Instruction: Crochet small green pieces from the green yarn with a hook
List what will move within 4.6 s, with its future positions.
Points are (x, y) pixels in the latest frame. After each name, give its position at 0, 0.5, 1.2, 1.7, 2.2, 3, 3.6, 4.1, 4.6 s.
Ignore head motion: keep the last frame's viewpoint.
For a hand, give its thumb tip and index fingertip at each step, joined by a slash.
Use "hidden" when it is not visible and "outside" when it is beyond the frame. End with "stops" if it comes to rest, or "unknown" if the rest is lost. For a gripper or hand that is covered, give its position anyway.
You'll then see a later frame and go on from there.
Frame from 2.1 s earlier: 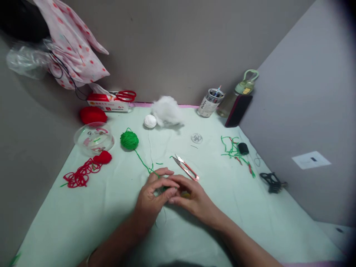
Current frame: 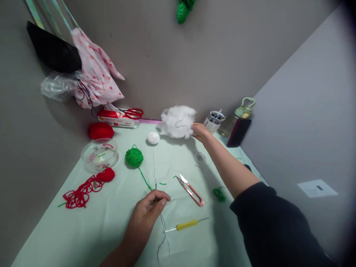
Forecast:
yellow crochet hook: (187, 224) (187, 224) (187, 224) (187, 224) (187, 224) (185, 224) (201, 226) outside outside
loose green working yarn: (147, 184) (148, 185) (148, 185) (148, 187) (149, 190) (150, 206) (151, 227) outside hidden
thin dark thread: (181, 124) (181, 128) (195, 121) (216, 154) hidden hidden hidden hidden hidden
left hand: (166, 197)/(168, 202) (167, 198)/(169, 203) (167, 199)/(169, 204) (169, 201)/(170, 205) (172, 204)/(171, 206) (168, 209)/(182, 218) (174, 222)/outside outside unknown

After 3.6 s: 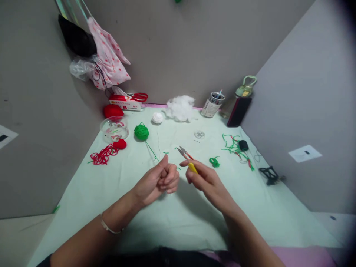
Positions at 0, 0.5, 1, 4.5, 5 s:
yellow crochet hook: (192, 168) (196, 188) (185, 222) (215, 168) (211, 208)
loose green working yarn: (155, 156) (167, 183) (161, 237) hidden (170, 187)
left hand: (170, 152)/(163, 182) (190, 196)/(174, 232) outside unknown
right hand: (187, 171)/(181, 170) (188, 197)/(180, 194) (185, 247)/(192, 257) (209, 176)/(198, 177) (201, 213)/(193, 204)

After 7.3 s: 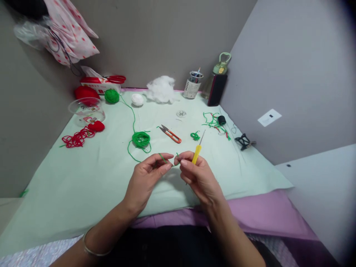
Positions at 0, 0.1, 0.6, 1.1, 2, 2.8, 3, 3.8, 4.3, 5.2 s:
yellow crochet hook: (196, 154) (196, 154) (187, 164) (190, 157) (193, 158) (214, 174) (203, 188) (196, 195) (206, 175) (208, 160)
left hand: (172, 163)/(172, 157) (172, 164)/(173, 157) (174, 165)/(180, 162) (170, 165)/(173, 166) (171, 163)/(172, 167) (170, 158)/(166, 162) (171, 159)/(167, 162) (170, 160)/(167, 166) (172, 162)/(169, 167) (173, 162)/(172, 168)
right hand: (179, 160)/(179, 160) (179, 161)/(179, 161) (169, 175)/(170, 173) (174, 164)/(177, 165) (172, 161)/(174, 162) (189, 166)/(184, 166) (181, 172)/(176, 171) (182, 174)/(172, 168) (186, 171)/(178, 168) (194, 162)/(188, 162)

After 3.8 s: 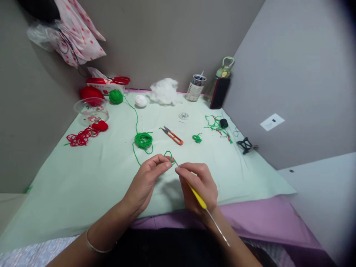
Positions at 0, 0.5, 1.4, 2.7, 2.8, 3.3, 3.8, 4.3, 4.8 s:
yellow crochet hook: (198, 197) (208, 178) (211, 163) (216, 162) (217, 162) (216, 172) (217, 158) (215, 167) (208, 172)
right hand: (184, 176)/(174, 170) (188, 173)/(181, 169) (196, 164)/(190, 164) (202, 161)/(198, 159) (204, 162)/(199, 160) (196, 172)/(193, 166) (220, 165)/(215, 156) (225, 165)/(210, 163) (213, 170)/(197, 165)

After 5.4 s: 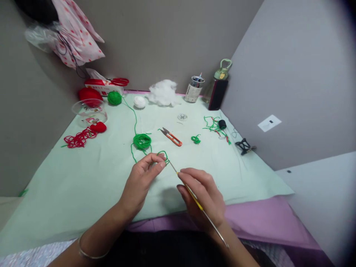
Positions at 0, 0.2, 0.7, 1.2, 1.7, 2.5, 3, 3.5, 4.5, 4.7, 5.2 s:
yellow crochet hook: (192, 194) (192, 206) (188, 201) (183, 203) (206, 165) (205, 159) (209, 159) (220, 165) (218, 169) stops
left hand: (166, 160)/(163, 166) (166, 160)/(162, 166) (167, 161)/(163, 167) (165, 162)/(162, 168) (171, 163)/(170, 170) (166, 161)/(170, 160) (148, 140)/(143, 145) (168, 156)/(171, 171) (155, 142)/(173, 155) (164, 146)/(176, 175) (184, 166)/(187, 157)
right hand: (181, 185)/(175, 174) (179, 194)/(173, 177) (175, 187)/(167, 176) (176, 186)/(168, 174) (197, 162)/(187, 163) (194, 159)/(189, 161) (201, 161)/(195, 166) (202, 163)/(194, 164) (199, 166)/(193, 166) (200, 166)/(194, 167) (197, 166)/(191, 166)

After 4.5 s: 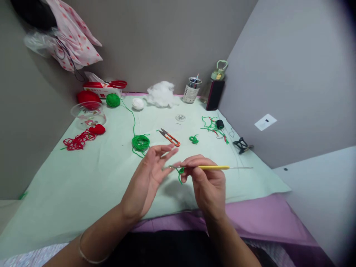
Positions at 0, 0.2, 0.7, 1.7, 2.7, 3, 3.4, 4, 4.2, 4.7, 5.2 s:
yellow crochet hook: (212, 168) (214, 168) (213, 168) (218, 167) (211, 164) (210, 167) (206, 167) (205, 197) (210, 185) (193, 195) (207, 166)
left hand: (152, 143)/(170, 155) (160, 147)/(172, 175) (181, 166)/(184, 157) (176, 165)/(178, 152) (183, 167)/(180, 151) (181, 167)/(179, 151) (183, 171)/(182, 153) (180, 168)/(177, 151) (181, 167)/(180, 156) (180, 167)/(178, 155) (183, 171)/(182, 156)
right hand: (194, 166)/(189, 166) (196, 166)/(189, 166) (192, 166)/(187, 165) (198, 163)/(192, 162) (193, 163)/(187, 162) (191, 162)/(185, 162) (188, 163)/(182, 162) (184, 178)/(175, 172) (186, 174)/(178, 169) (180, 174)/(173, 168) (189, 164)/(183, 163)

